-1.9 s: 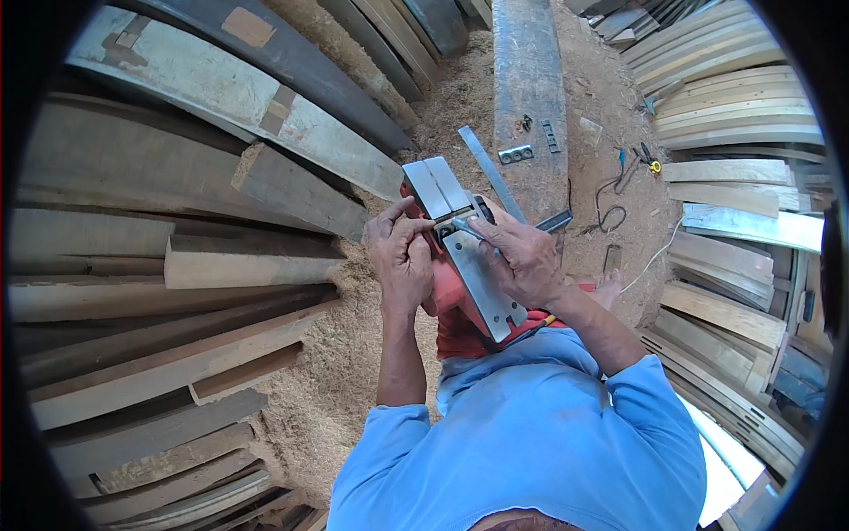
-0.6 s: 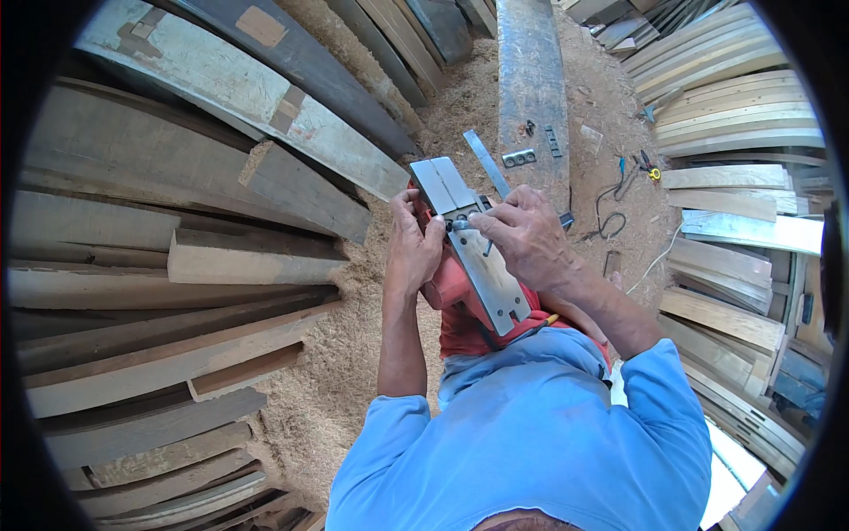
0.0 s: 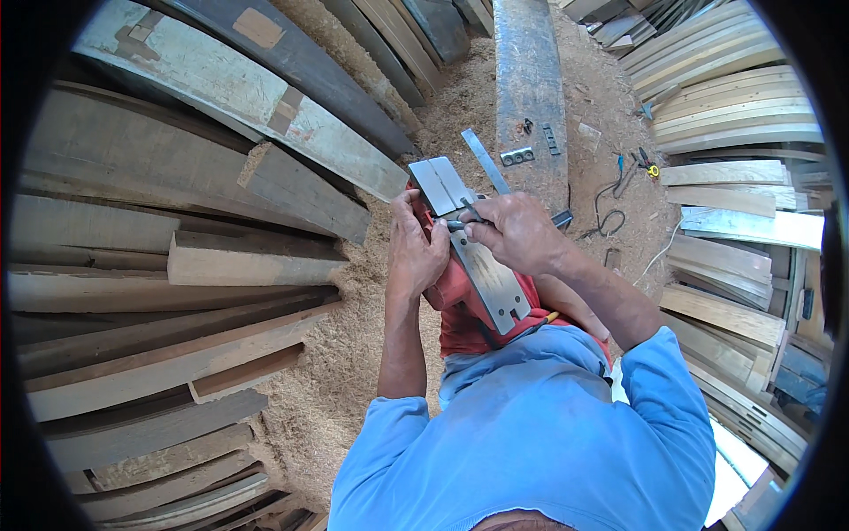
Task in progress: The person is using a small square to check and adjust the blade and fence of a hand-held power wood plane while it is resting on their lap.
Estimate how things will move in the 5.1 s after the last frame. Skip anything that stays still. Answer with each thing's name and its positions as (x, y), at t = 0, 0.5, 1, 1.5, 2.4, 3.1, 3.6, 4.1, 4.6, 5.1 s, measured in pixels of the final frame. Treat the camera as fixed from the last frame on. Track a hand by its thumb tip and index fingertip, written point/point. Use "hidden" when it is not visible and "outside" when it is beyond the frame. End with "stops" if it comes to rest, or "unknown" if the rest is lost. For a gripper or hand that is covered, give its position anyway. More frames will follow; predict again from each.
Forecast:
steel try square with black handle: (494, 177) (494, 177) (494, 177) (494, 177) (531, 275) (526, 275) (537, 269) (527, 272) (526, 271) (532, 276)
metal T-handle socket wrench: (468, 220) (492, 206) (536, 177) (539, 193) stops
left hand: (439, 221)/(412, 191) (434, 222)/(407, 194) (422, 236)/(430, 218) (420, 236)/(432, 222) (416, 235)/(426, 218) (421, 240)/(434, 227) (413, 238)/(423, 219) (412, 239)/(424, 219) (422, 240)/(432, 227) (414, 237)/(424, 220)
right hand: (474, 228)/(475, 223) (490, 218)/(485, 212) (538, 188)/(531, 177) (555, 218)/(563, 202) (574, 274)/(567, 267) (568, 277)/(561, 272) (575, 276)/(569, 270) (565, 274)/(558, 271) stops

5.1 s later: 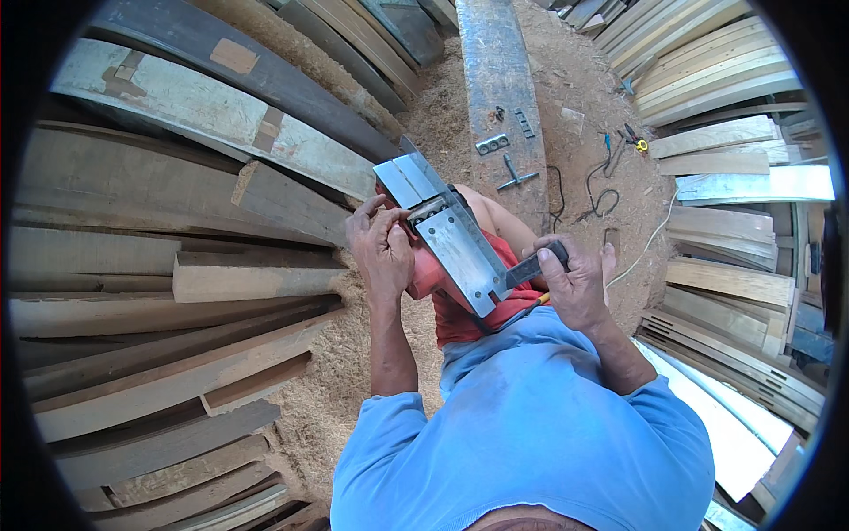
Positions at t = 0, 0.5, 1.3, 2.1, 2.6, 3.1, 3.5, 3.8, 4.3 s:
steel try square with black handle: (475, 238) (474, 230) (473, 235) (448, 247) (441, 248) (440, 248) (442, 248) (455, 235) (487, 181)
left hand: (392, 231)/(402, 215) (392, 231)/(403, 213) (393, 231)/(405, 215) (393, 230)/(404, 212) (394, 232)/(406, 215) (390, 232)/(403, 214) (395, 231)/(406, 217) (396, 230)/(408, 216) (410, 219)/(385, 198)
right hand: (544, 250)/(537, 249) (546, 244)/(538, 241) (540, 247)/(533, 246) (531, 267)/(521, 265) (524, 274)/(515, 273) (523, 274)/(515, 273) (524, 275)/(515, 273) (538, 243)/(529, 241) (543, 191)/(547, 187)

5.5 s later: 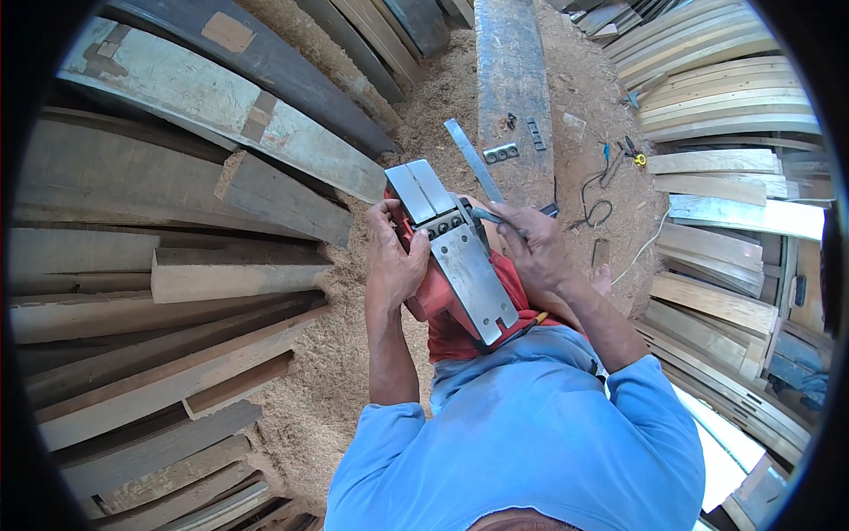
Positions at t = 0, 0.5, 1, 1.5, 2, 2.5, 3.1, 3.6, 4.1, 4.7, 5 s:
metal T-handle socket wrench: (491, 218) (476, 219) (488, 210) (473, 210) (471, 208) (476, 217) (475, 206) (469, 207) (479, 213) (475, 218) (474, 220)
right hand: (505, 224)/(498, 203) (489, 232)/(472, 206) (497, 229)/(479, 196) (488, 240)/(460, 214) (488, 235)/(464, 212) (491, 231)/(473, 202) (484, 227)/(456, 202) (481, 234)/(460, 213) (503, 224)/(484, 203) (500, 222)/(476, 210) (491, 223)/(476, 210)

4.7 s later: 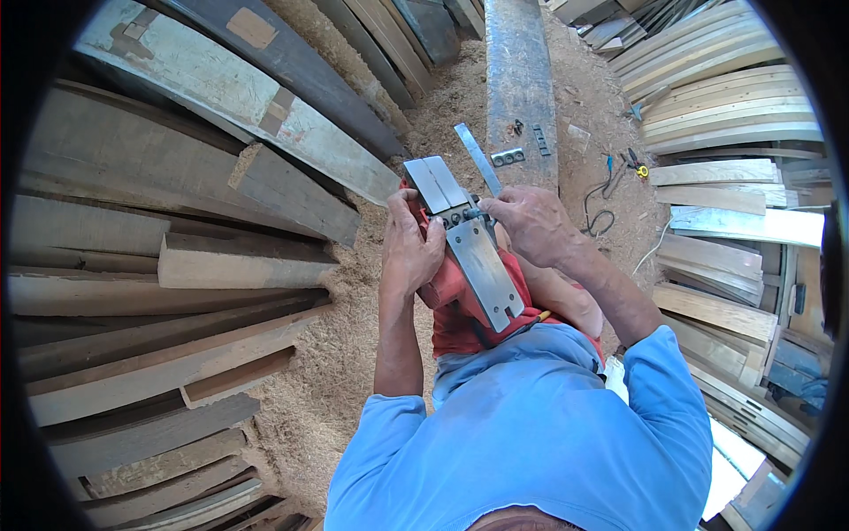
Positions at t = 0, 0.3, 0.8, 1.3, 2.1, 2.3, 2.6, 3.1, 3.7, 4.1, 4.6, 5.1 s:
metal T-handle socket wrench: (483, 212) (483, 214) (475, 225) (458, 229) (471, 218) (467, 221) (462, 216) (465, 224) (458, 237) (472, 236) (542, 184) (554, 195)
left hand: (434, 220)/(411, 193) (434, 220)/(410, 194) (428, 223)/(410, 194) (421, 226)/(407, 194) (414, 236)/(427, 220) (413, 235)/(425, 221) (413, 235)/(425, 219) (423, 229)/(412, 201) (437, 225)/(407, 188) (429, 228)/(403, 194) (411, 236)/(418, 213) (413, 233)/(424, 216)
right hand: (506, 218)/(483, 205) (498, 219)/(484, 207) (480, 224)/(479, 216) (471, 233)/(472, 227) (483, 238)/(467, 205) (482, 238)/(462, 205) (479, 238)/(459, 204) (487, 239)/(467, 215) (472, 238)/(458, 224) (476, 226)/(465, 214) (542, 190)/(544, 178) (538, 217)/(555, 211)

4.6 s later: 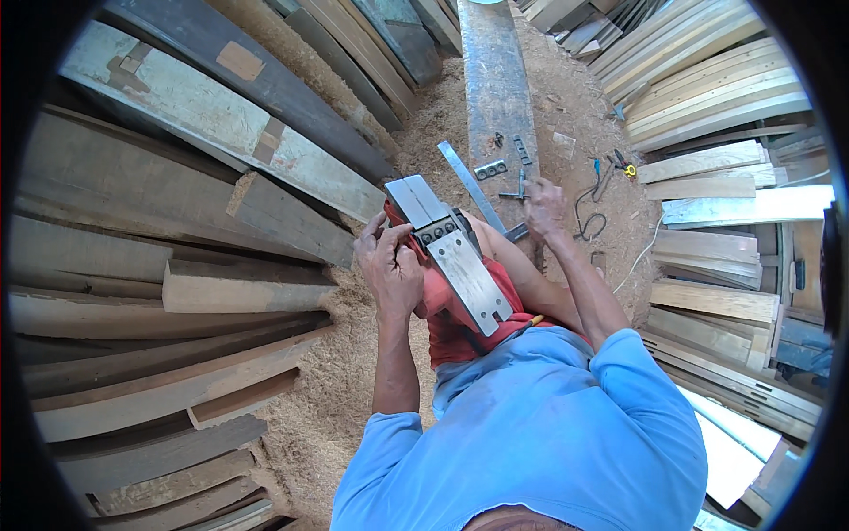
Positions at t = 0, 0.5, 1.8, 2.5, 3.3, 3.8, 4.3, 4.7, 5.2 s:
steel try square with black handle: (479, 200) (479, 200) (461, 275) (458, 276) (457, 277) (456, 277) (455, 275) (460, 276) (484, 266)
right hand: (530, 198)/(531, 186) (528, 225)/(544, 218) (544, 288)/(535, 283) (540, 300)/(533, 296) (541, 302)/(533, 297) (539, 302)/(531, 298) (538, 299)/(531, 295) (544, 294)/(537, 290) (550, 270)/(545, 266)

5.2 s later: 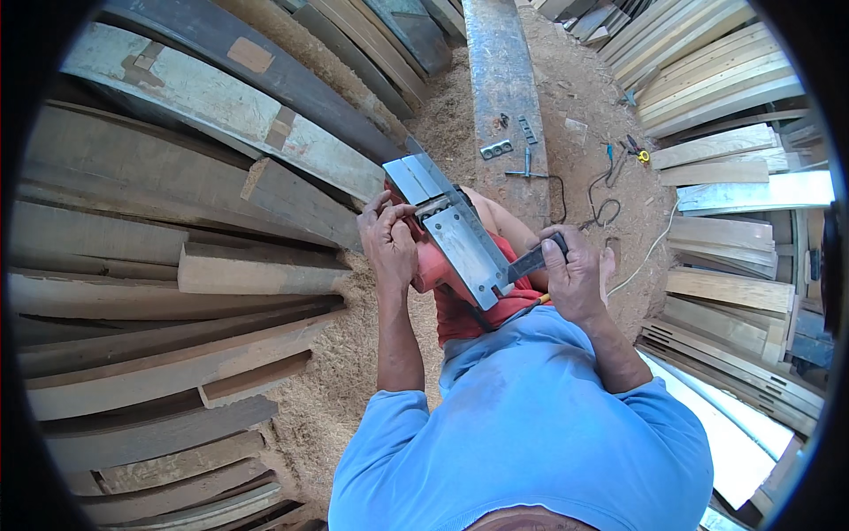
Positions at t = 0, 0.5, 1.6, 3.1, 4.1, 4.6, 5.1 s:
red electric hand planer: (447, 235) (446, 234) (445, 233) (451, 231) (474, 233) stops
steel try square with black handle: (480, 236) (481, 234) (480, 232) (489, 189) (480, 180) stops
metal T-handle socket wrench: (527, 167) (527, 167) (527, 167) (527, 167) (525, 186) (488, 205) (487, 205)
left hand: (397, 226)/(408, 209) (401, 227)/(414, 211) (399, 225)/(411, 209) (413, 209)/(391, 190) (457, 219)/(428, 182) (452, 209)/(425, 178) (459, 216)/(431, 181)
right hand: (548, 240)/(543, 236) (550, 241)/(545, 240) (546, 236)/(542, 234) (548, 201)/(551, 196) (530, 194)/(527, 192) (509, 215)/(495, 200) (486, 199)/(492, 204)

